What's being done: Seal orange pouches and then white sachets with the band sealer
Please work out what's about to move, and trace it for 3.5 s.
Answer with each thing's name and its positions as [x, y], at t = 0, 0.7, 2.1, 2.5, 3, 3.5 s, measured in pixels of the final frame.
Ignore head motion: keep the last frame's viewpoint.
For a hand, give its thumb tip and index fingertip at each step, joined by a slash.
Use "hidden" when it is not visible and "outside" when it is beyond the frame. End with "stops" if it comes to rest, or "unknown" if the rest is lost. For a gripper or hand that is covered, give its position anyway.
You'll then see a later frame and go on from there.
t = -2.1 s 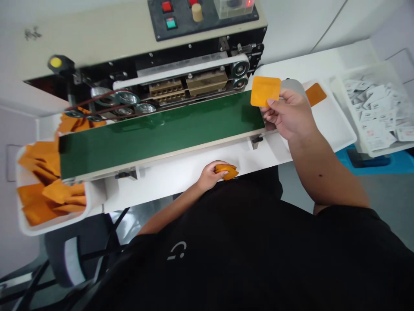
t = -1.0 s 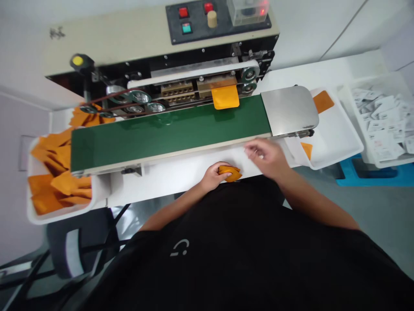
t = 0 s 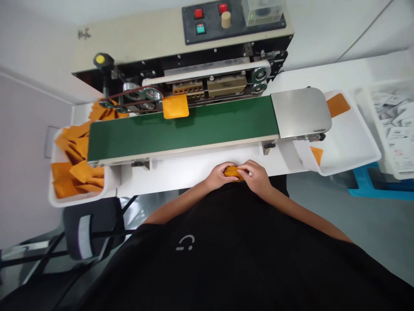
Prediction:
orange pouch: hidden hidden [272, 133] [271, 131] [287, 117] [296, 90]
left hand: [238, 180]/[236, 167] [238, 179]/[236, 164] [230, 166]/[233, 165] stops
right hand: [240, 170]/[238, 172] [245, 165]/[242, 166] [277, 137]/[282, 127] [277, 138]/[291, 126] [288, 129]/[291, 121] [295, 103]/[297, 101]

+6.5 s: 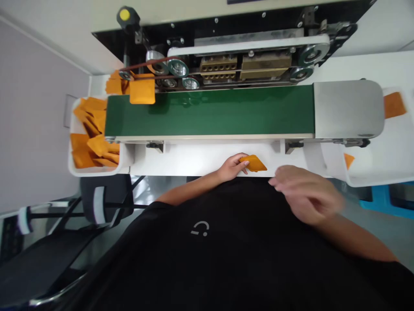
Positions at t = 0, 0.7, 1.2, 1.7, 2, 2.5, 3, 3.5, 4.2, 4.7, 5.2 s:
small stack of orange pouches: [253, 162] [250, 163] [250, 163] [250, 163] [250, 163] [253, 159] [260, 153] [297, 131] [257, 159] [262, 177] [333, 89]
orange pouch: hidden [265, 154] [318, 120] [326, 77] [298, 77] [259, 81] stops
left hand: [250, 162]/[251, 161] [253, 166]/[250, 161] [254, 166]/[251, 161] [252, 166]/[250, 160] [253, 166]/[251, 161] [247, 158]/[251, 156] [247, 161]/[252, 154] [248, 160]/[252, 158] [250, 165]/[253, 162] [254, 173]/[251, 174] [254, 171]/[251, 171]

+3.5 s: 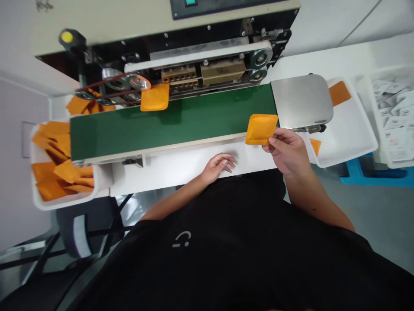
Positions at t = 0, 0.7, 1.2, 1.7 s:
small stack of orange pouches: [261, 129] [235, 159] [242, 175] [282, 89]
left hand: [227, 162]/[232, 158] [230, 166]/[234, 162] [235, 173]/[233, 174] [234, 171]/[232, 172]
right hand: [268, 140]/[269, 135] [242, 165]/[237, 153] [248, 173]/[247, 178] [291, 98]/[290, 92]

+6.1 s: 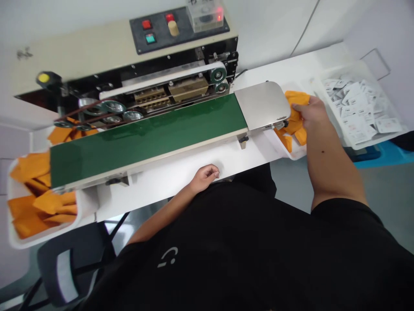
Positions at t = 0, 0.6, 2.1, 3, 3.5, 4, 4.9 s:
small stack of orange pouches: [298, 99] [246, 153] [209, 160] stops
orange pouch: hidden hidden [222, 177] [223, 181] [229, 113] [202, 118] [24, 211]
left hand: [218, 174]/[217, 175] [219, 184]/[215, 163] [210, 164]/[204, 154] [210, 165]/[207, 155] [210, 166]/[208, 157] [211, 167]/[208, 157] [214, 168]/[207, 158]
right hand: [292, 104]/[295, 99] [243, 155]/[246, 149] [222, 159]/[225, 152] [232, 156]/[235, 150] [249, 96]/[249, 89] [225, 96]/[227, 90] [214, 167]/[213, 158]

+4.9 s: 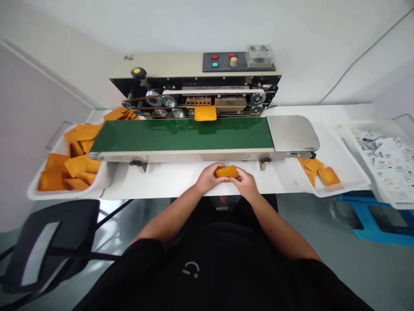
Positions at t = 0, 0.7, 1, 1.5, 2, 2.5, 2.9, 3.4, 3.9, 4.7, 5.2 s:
orange pouch: hidden [250, 164] [265, 156] [288, 137] [272, 114] [246, 115] [107, 131] stops
orange pouch: hidden hidden hidden hidden hidden hidden hidden hidden [241, 170] [252, 165] [270, 116]
right hand: [229, 179]/[230, 170] [253, 167]/[252, 169] [272, 158]/[271, 160] [306, 130]/[306, 130] [279, 119]/[280, 112] [259, 114]/[268, 107] [239, 171]/[243, 164] [232, 176]/[233, 178] [245, 172]/[245, 173] [253, 167]/[259, 155] [284, 119]/[284, 110]

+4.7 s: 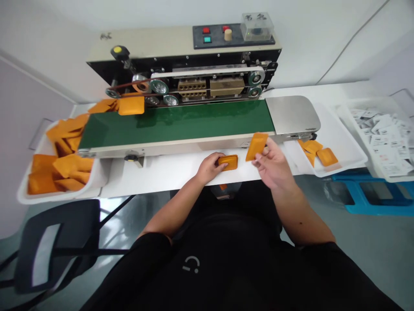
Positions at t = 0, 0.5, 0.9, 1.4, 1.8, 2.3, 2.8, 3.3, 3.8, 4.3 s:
orange pouch: [257, 146] [275, 88] [256, 92] [86, 109] stops
orange pouch: hidden hidden hidden hidden hidden hidden [259, 145] [272, 114] [272, 91] [242, 95]
right hand: [255, 151]/[260, 138] [284, 99]/[284, 88] [268, 96]/[270, 90] [250, 144]/[251, 140] [229, 165]/[231, 156] [234, 162]/[234, 159] [264, 148]/[266, 146] [273, 120]/[278, 117] [277, 96]/[278, 94] [272, 104]/[271, 113]

